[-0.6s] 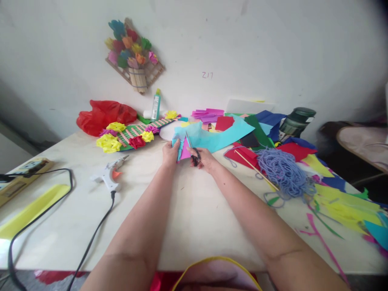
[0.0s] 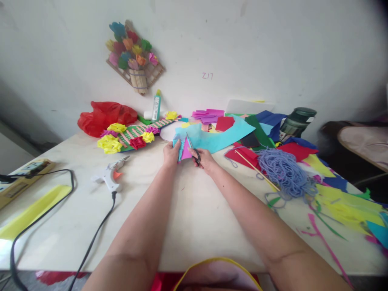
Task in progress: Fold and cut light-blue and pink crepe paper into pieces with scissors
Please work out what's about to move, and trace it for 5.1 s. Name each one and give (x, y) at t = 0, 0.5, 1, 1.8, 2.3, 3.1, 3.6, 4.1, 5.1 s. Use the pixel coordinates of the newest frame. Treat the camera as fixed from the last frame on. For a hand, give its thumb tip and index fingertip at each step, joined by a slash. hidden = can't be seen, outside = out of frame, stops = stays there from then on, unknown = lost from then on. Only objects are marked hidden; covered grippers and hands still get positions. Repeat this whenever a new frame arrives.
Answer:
black-handled scissors: (193, 153) (194, 153) (195, 152) (196, 150) (196, 148) (197, 148) (193, 151) (188, 168) (185, 182)
pink crepe paper piece: hidden (185, 151) (186, 151) (186, 152) (185, 152) (185, 154) (167, 145) (172, 151) (185, 161)
small light-blue crepe paper piece: hidden (180, 140) (182, 140) (183, 141) (183, 141) (183, 142) (160, 138) (164, 147) (183, 143)
right hand: (188, 149)/(193, 155) (188, 150)/(193, 155) (192, 145)/(192, 153) (193, 145)/(195, 152) (192, 145)/(194, 152) (195, 144)/(195, 149) (188, 152)/(189, 152) (187, 173)/(189, 169) (193, 162)/(202, 168)

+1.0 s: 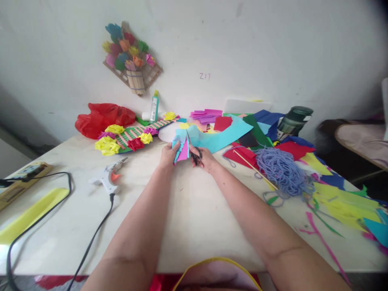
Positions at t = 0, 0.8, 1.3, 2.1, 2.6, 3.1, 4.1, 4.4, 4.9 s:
black-handled scissors: (193, 153) (194, 150) (194, 149) (195, 149) (191, 152) (186, 168) (183, 183) stops
pink crepe paper piece: (184, 152) (184, 152) (183, 153) (183, 154) (165, 146) (170, 152) (183, 162) (180, 161) (184, 160)
small light-blue crepe paper piece: (179, 141) (181, 141) (180, 141) (181, 143) (158, 139) (162, 147) (181, 144) (181, 142) (184, 138)
left hand: (182, 142)/(180, 147) (184, 142)/(182, 147) (184, 143)/(180, 148) (185, 145)/(182, 149) (161, 138)/(164, 144) (163, 144)/(166, 152) unknown
right hand: (190, 145)/(190, 154) (190, 145)/(193, 152) (190, 145)/(192, 152) (193, 144)/(193, 149) (186, 152)/(187, 152) (185, 174)/(187, 170) (191, 162)/(200, 169) (190, 163)/(199, 168) (192, 158)/(194, 161)

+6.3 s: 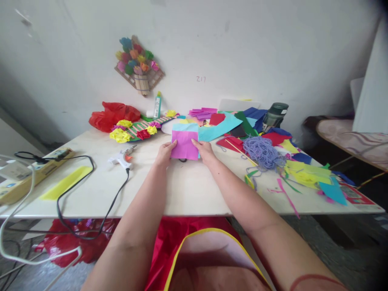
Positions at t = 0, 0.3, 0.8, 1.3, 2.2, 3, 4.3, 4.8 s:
small light-blue crepe paper piece: (185, 128) (185, 128) (184, 127) (183, 128) (180, 131) (182, 127) (192, 141) (188, 143)
right hand: (192, 140)/(198, 147) (191, 140)/(197, 147) (194, 139)/(194, 145) (190, 143)/(193, 147) (187, 147)/(190, 151) (190, 144)/(194, 148) (198, 139)/(201, 146) (194, 142)/(198, 148)

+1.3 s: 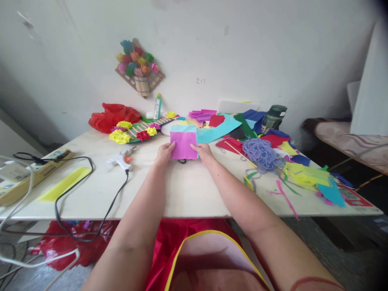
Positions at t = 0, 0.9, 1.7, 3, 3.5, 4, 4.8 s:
pink crepe paper piece: (183, 145) (180, 150) (182, 147) hidden hidden (98, 164) (98, 164)
small light-blue crepe paper piece: (183, 129) (180, 133) (182, 129) (191, 142) (188, 144) (188, 143) (186, 141)
right hand: (190, 144)/(192, 148) (187, 148)/(190, 152) (189, 145)/(193, 149) (197, 141)/(200, 147) stops

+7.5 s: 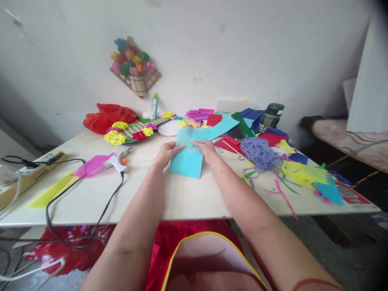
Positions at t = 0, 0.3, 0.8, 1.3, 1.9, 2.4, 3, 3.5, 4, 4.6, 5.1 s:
small light-blue crepe paper piece: (187, 156) (188, 156) (185, 155) (180, 149) (181, 152) (183, 155) (183, 154) (182, 151) (177, 142) (179, 139) (181, 144)
left hand: (185, 148)/(183, 149) (185, 148)/(183, 149) (180, 146)/(179, 148) (174, 141)/(169, 135) (175, 142)/(168, 130) (179, 147)/(177, 143) (176, 146)/(174, 147) (175, 141)/(174, 142) (164, 136)/(173, 140) (172, 140)/(173, 137) (175, 142)/(176, 142)
right hand: (192, 142)/(195, 140) (195, 139)/(196, 141) (202, 134)/(202, 138) (191, 144)/(191, 138) (189, 148)/(189, 143) (191, 147)/(191, 145) (192, 144)/(193, 143) (191, 141)/(192, 141) (186, 147)/(183, 147) (197, 133)/(193, 141) (189, 142)/(194, 148)

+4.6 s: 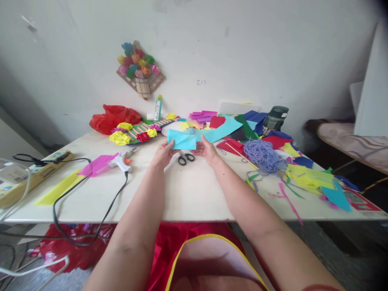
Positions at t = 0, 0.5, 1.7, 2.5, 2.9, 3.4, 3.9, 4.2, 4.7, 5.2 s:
black-handled scissors: (185, 157) (185, 157) (185, 157) (185, 157) (185, 157) (185, 157) (181, 157) (183, 158) (193, 153) (185, 153)
small light-blue crepe paper piece: (182, 141) (184, 146) (186, 139) (185, 139) (186, 141) (172, 139) (167, 139) (165, 139) stops
left hand: (175, 141)/(177, 138) (178, 143)/(180, 143) (184, 145)/(186, 144) (185, 143)/(186, 144) (184, 144)/(185, 144) (173, 140)/(173, 140) (168, 138)/(169, 140) (165, 138)/(166, 139) stops
right hand: (201, 135)/(196, 143) (193, 144)/(197, 149) (195, 140)/(195, 142) (195, 141)/(196, 143) (196, 141)/(196, 138) (196, 143)/(195, 142) (188, 160)/(186, 156) (194, 162)/(191, 160) (199, 156)/(196, 153) (191, 157)/(192, 153)

